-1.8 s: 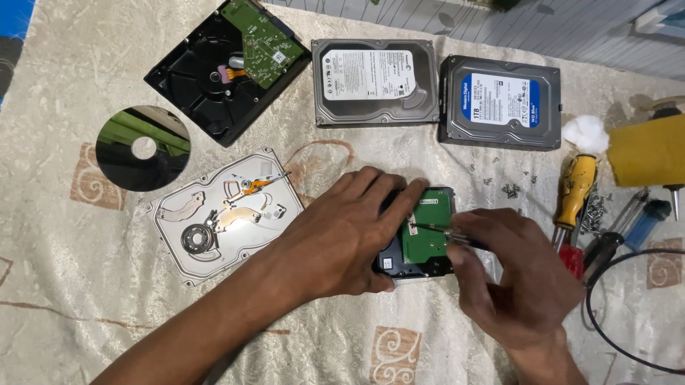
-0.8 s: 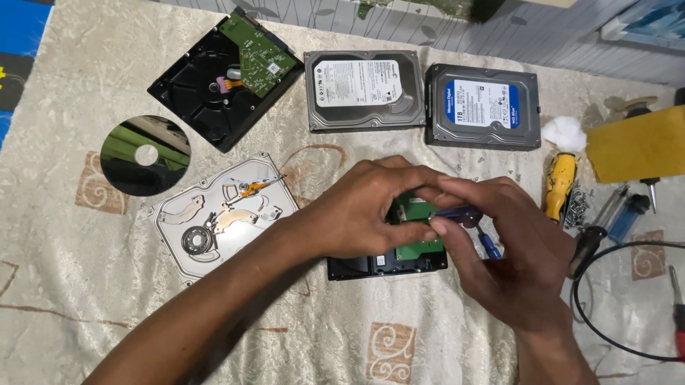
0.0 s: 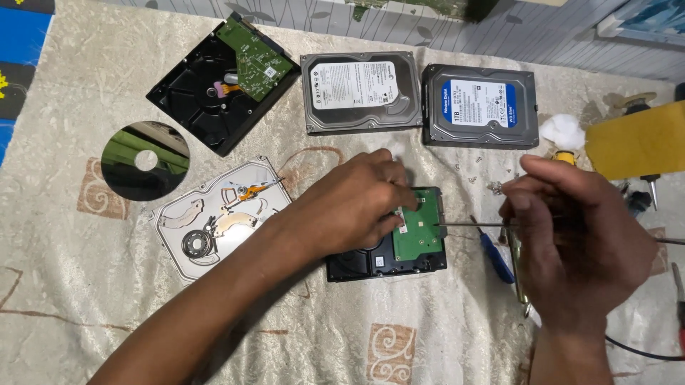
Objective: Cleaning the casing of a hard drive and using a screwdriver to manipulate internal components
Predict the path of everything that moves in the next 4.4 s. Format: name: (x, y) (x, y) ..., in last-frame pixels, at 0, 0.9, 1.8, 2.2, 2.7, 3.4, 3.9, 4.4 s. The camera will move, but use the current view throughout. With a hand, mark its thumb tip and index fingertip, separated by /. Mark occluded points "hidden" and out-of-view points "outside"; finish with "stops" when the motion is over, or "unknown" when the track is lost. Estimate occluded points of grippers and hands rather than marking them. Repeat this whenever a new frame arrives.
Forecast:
long screwdriver with dark blue handle: (507, 225) (575, 233) (667, 217) outside outside outside outside outside
left hand: (401, 227)/(414, 211) (432, 210)/(430, 209) (530, 179)/(528, 171) (550, 161)/(547, 159) (502, 137)/(491, 145) (461, 155)/(461, 153) (533, 175)/(532, 165) (544, 170)/(542, 161)
right hand: (524, 186)/(533, 161) (650, 183)/(649, 163) outside outside outside outside outside outside

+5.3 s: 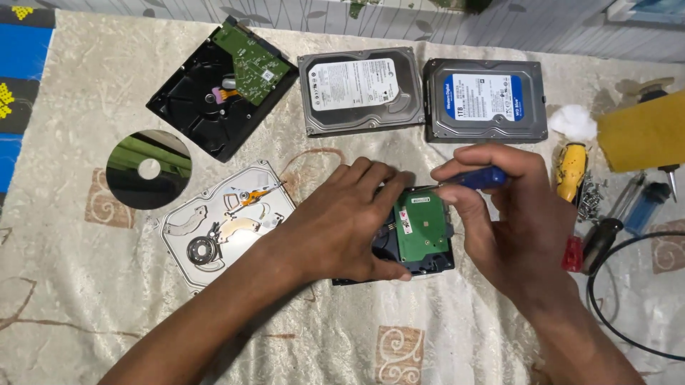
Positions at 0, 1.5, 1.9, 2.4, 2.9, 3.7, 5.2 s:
long screwdriver with dark blue handle: (462, 182) hidden (420, 183) (418, 177) (416, 171) (425, 179) outside
left hand: (406, 281)/(410, 176) (388, 252)/(395, 193) (393, 268)/(395, 184) (385, 291)/(392, 188) (420, 192)/(411, 187) (401, 193)/(421, 146) (506, 162)/(515, 164)
right hand: (443, 184)/(470, 157) (396, 219)/(383, 196) (411, 186)/(419, 162) (439, 204)/(384, 207) (405, 175)/(409, 138) (394, 182)/(412, 145) outside

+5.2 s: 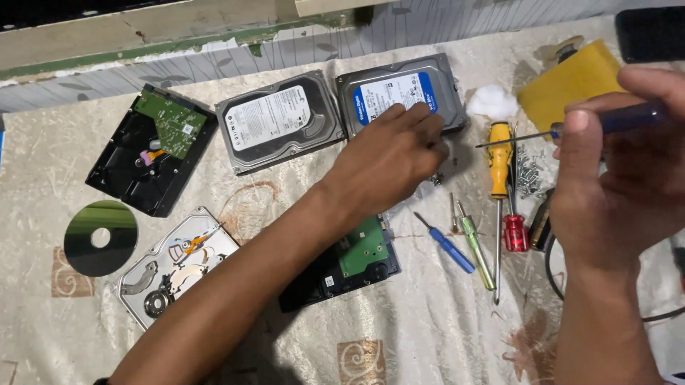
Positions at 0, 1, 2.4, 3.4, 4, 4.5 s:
long screwdriver with dark blue handle: (573, 128) (491, 145) (384, 185) (385, 186) (327, 207) (362, 195)
left hand: (419, 158)/(426, 158) (359, 179)/(363, 156) (363, 273)/(357, 193) (361, 274)/(356, 196) (362, 274)/(357, 199) (379, 205)/(365, 203)
right hand: (583, 102)/(623, 77) (491, 139)/(524, 125) (378, 182)/(388, 158) (368, 184)/(399, 158) (354, 228)/(349, 221) (339, 196)/(353, 175)

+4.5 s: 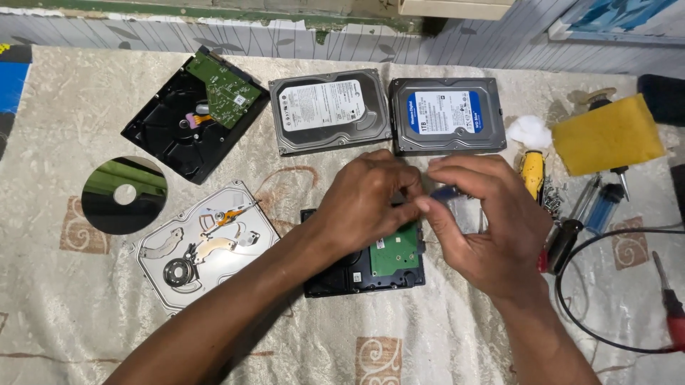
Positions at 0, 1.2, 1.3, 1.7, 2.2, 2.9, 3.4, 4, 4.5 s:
long screwdriver with dark blue handle: (442, 194) (475, 193) (485, 192) (596, 174) (636, 174) (648, 163) (647, 164) (577, 248) (512, 241)
left hand: (430, 208)/(418, 204) (426, 218)/(436, 187) (410, 212)/(420, 200) (411, 209)/(393, 217) (425, 198)/(410, 196) (552, 162)/(520, 165) (525, 165)/(490, 186) (389, 221)/(406, 175) (371, 296)/(377, 200)
right hand: (416, 192)/(438, 173) (457, 178)/(471, 157) (485, 174)/(495, 155) (636, 153)/(648, 132) (676, 152)/outside (678, 141)/outside (678, 141)/outside (572, 257)/(562, 238) (501, 292)/(488, 271)

